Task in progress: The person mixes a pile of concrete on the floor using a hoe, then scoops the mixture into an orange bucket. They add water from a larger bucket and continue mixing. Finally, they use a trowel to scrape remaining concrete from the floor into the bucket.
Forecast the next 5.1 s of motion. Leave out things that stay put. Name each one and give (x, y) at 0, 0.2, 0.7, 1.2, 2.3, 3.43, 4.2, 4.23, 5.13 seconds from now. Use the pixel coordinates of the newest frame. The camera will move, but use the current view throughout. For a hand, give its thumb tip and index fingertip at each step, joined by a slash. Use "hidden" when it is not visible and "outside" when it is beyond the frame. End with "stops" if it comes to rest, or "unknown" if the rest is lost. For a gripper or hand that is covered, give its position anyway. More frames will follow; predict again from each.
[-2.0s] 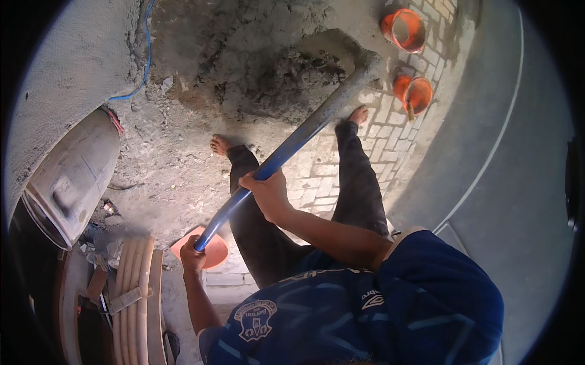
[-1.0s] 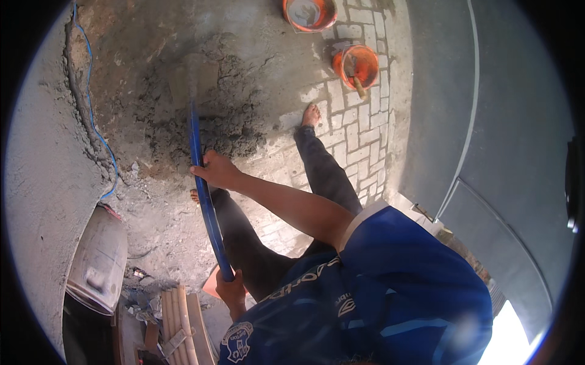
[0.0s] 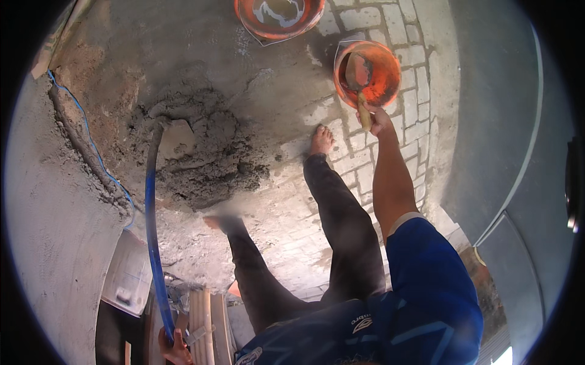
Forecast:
hoe with blue handle: (150, 196) (150, 198) (155, 203) (159, 200) (167, 206) (244, 275) (206, 245) (190, 241) (165, 277)
orange bucket: (367, 75) (315, 101) (277, 113) stops
trowel with wooden handle: (360, 91) (317, 114) (323, 128) (329, 121) stops
left hand: (163, 336)/(163, 329) (176, 332)/(165, 329) (178, 330)/(169, 326) (185, 331)/(174, 326) (224, 286)/(219, 279) (228, 353)/(215, 334) (253, 303)/(244, 284) (250, 302)/(242, 282) outside/(160, 342)
right hand: (361, 104)/(359, 105) (329, 129)/(335, 121) (328, 160)/(339, 160) (360, 119)/(371, 127) (153, 168)/(156, 163) (278, 172)/(282, 177) (178, 219)/(181, 217) (161, 219)/(163, 215) (163, 179)/(164, 180)

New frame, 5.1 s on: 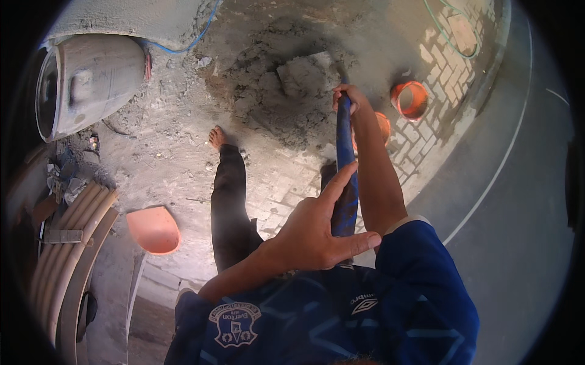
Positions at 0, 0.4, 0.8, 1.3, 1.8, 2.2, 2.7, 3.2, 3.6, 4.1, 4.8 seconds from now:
hoe with blue handle: (345, 132) (400, 183) (351, 178) (341, 199) (268, 183) (290, 150) (346, 201) (380, 197) (323, 152) (339, 173) (319, 108)
left hand: (374, 241)/(350, 169) (409, 296)/(407, 234) (268, 225)/(271, 208) (239, 252)/(234, 231) (203, 145)/(198, 138) (319, 118)/(314, 100) (409, 253)/(420, 219) (366, 253)/(354, 188) (247, 165)/(248, 165) (237, 183)/(239, 185) (174, 185)/(176, 201)
right hand: (334, 88)/(337, 90) (394, 144)/(396, 146) (365, 158)/(366, 160) (344, 187)/(345, 188) (280, 182)/(280, 183) (289, 159)/(291, 159) (318, 179)/(319, 182) (381, 176)/(384, 180) (337, 141)/(349, 147) (335, 164)/(345, 171) (304, 106)/(310, 111)

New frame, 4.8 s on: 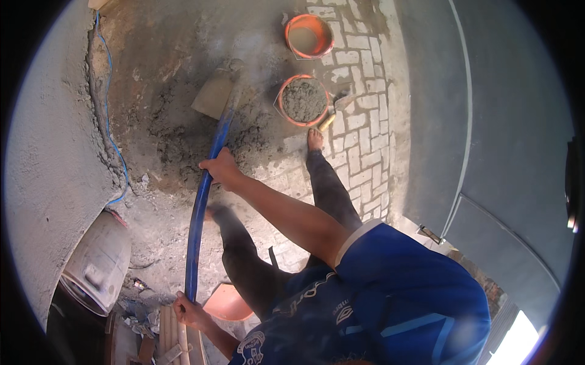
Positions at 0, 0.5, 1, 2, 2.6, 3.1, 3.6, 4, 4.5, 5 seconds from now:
hoe with blue handle: (216, 151) (187, 143) (178, 154) (181, 170) (178, 170) (172, 174) (166, 177) (162, 180) stops
orange bucket: (309, 36) (309, 36) (309, 36) (303, 40) (303, 118) outside outside (97, 341) (91, 327) outside
left hand: (177, 292)/(187, 299) (148, 230)/(151, 246) (148, 244)/(152, 258) (153, 234)/(157, 243) (176, 202)/(156, 210) outside/(226, 355) outside (96, 321)/(90, 324) (99, 324)/(92, 319) outside
right hand: (203, 163)/(216, 156) (352, 150)/(356, 147) (361, 140)/(362, 134) (311, 29)/(310, 31) (332, 64)/(361, 90) outside outside (82, 294)/(89, 296) (103, 284)/(111, 290) (90, 321)/(96, 311)

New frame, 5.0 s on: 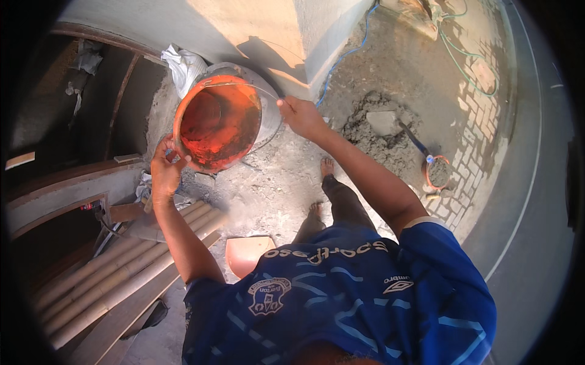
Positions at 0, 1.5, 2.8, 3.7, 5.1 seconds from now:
hoe with blue handle: (413, 139) (387, 141) (416, 152) (415, 154) (368, 209)
orange bucket: (218, 123) (395, 215) (409, 203) stops
left hand: (187, 154)/(180, 148) (361, 177)/(367, 154) (393, 178)/(392, 174) (422, 184)/(413, 159) (318, 174)/(329, 170)
right hand: (277, 103)/(285, 111) (385, 223)/(385, 221) (430, 133)/(430, 136) (409, 143)/(411, 145) (377, 210)/(375, 216)

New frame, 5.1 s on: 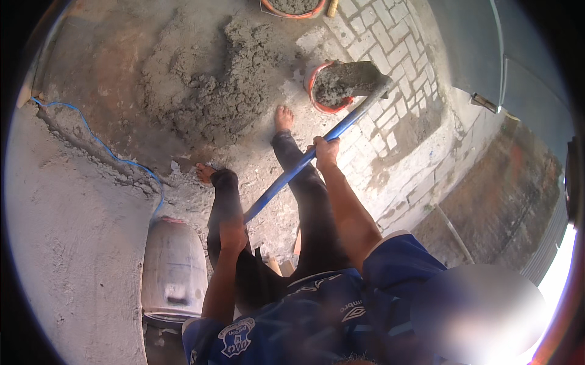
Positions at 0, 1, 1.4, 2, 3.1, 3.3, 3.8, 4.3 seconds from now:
hoe with blue handle: (311, 153) (199, 76) (264, 122) (309, 98) (242, 134) (239, 123) (322, 126) (406, 165)
left hand: (245, 226)/(241, 209) (253, 140)/(245, 134) (307, 244)/(298, 234) (258, 170)/(253, 150) (253, 258)/(236, 247) (258, 243)/(232, 226) (413, 306)/(372, 239) (391, 334)/(395, 297)
right hand: (317, 138)/(326, 138) (171, 41)/(183, 32) (256, 166)/(264, 151) (323, 66)/(326, 68) (237, 107)/(237, 110) (232, 92)/(233, 94) (297, 75)/(304, 76) (391, 120)/(395, 123)

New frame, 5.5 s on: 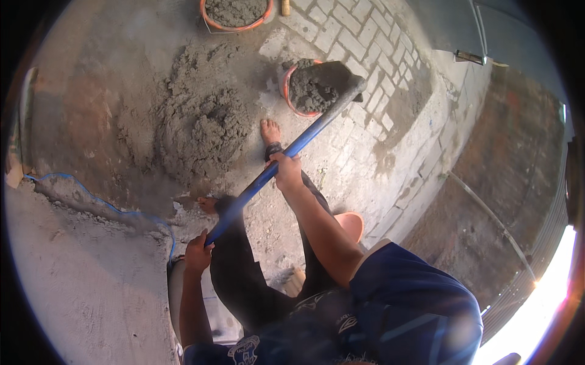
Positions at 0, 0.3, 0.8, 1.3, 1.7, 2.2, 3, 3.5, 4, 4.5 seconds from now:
hoe with blue handle: (291, 152) (260, 156) (126, 160) (121, 157) (124, 152) (126, 161) hidden hidden (109, 159) (109, 159)
orange bucket: (309, 89) (309, 89) (309, 89) (309, 89) (306, 89) (297, 111) (247, 186) stops
left hand: (213, 245)/(207, 230) (213, 294)/(200, 285) (153, 302)/(142, 304) (139, 303)/(134, 309) (139, 296)/(134, 303) (144, 277)/(136, 286) (257, 271)/(245, 276) (344, 279)/(340, 278) (333, 264)/(327, 263) (365, 218)/(355, 231)
right hand: (273, 155)/(279, 151) (229, 192)/(237, 185) (327, 112)/(325, 121) (309, 115)/(313, 116) (295, 126)/(297, 125) (293, 137)/(296, 139) (268, 216)/(265, 208) (327, 240)/(335, 231) (412, 132)/(415, 130) (377, 51)/(379, 43)

